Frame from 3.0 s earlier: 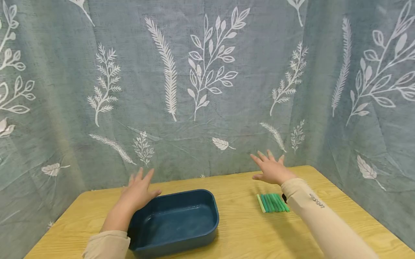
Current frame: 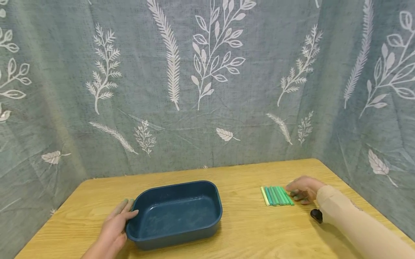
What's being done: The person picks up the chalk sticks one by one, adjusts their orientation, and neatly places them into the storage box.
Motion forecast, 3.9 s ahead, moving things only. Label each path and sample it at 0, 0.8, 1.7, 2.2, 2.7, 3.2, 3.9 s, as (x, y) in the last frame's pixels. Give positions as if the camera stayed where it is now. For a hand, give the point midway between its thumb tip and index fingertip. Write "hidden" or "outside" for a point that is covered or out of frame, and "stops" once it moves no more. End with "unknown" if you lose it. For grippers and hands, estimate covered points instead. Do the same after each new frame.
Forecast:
green chalk stick: (288, 196) (290, 196) (289, 192) (287, 185) (278, 183) (268, 180) (253, 176)
right hand: (275, 187) (276, 191) (278, 188) (274, 181) (266, 178) (256, 175) (242, 171)

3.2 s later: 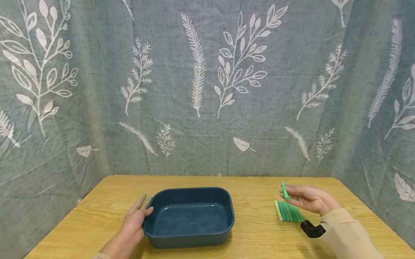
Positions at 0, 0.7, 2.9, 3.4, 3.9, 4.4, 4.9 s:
green chalk stick: (285, 191) (269, 186) (189, 193) (181, 197) (172, 212) (167, 214) (167, 216)
right hand: (272, 185) (258, 179) (181, 188) (172, 194) (164, 208) (159, 210) (160, 212)

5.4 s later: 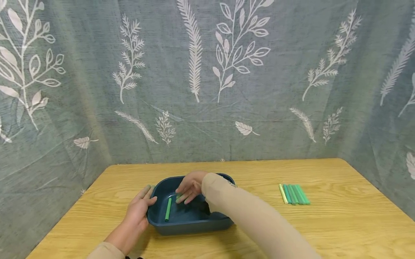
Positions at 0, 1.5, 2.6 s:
right hand: (170, 190) (224, 180) (267, 173)

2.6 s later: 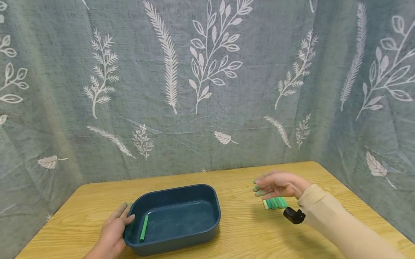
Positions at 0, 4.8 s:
green chalk stick: (284, 202) (286, 192)
right hand: (246, 180) (273, 187)

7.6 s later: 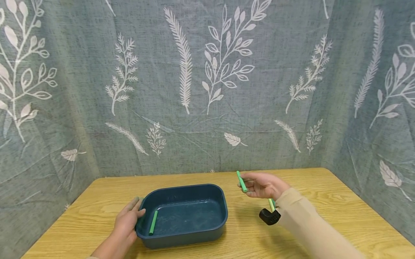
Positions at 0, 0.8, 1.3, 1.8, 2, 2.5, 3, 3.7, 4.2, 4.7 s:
green chalk stick: (241, 181) (216, 179) (209, 181) (195, 190) (190, 194) (179, 202) (173, 207) (164, 218) (157, 222) (157, 222)
right hand: (231, 176) (206, 174) (198, 176) (186, 184) (180, 188) (171, 196) (165, 201) (157, 211) (155, 212) (160, 200)

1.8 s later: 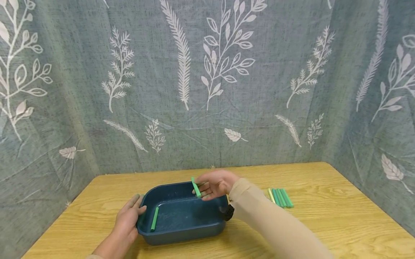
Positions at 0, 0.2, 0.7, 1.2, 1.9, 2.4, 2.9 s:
green chalk stick: (196, 188) (190, 191) (180, 199) (174, 205) (165, 215) (158, 220) (158, 220)
right hand: (186, 182) (181, 186) (171, 194) (166, 199) (158, 209) (156, 210) (160, 198)

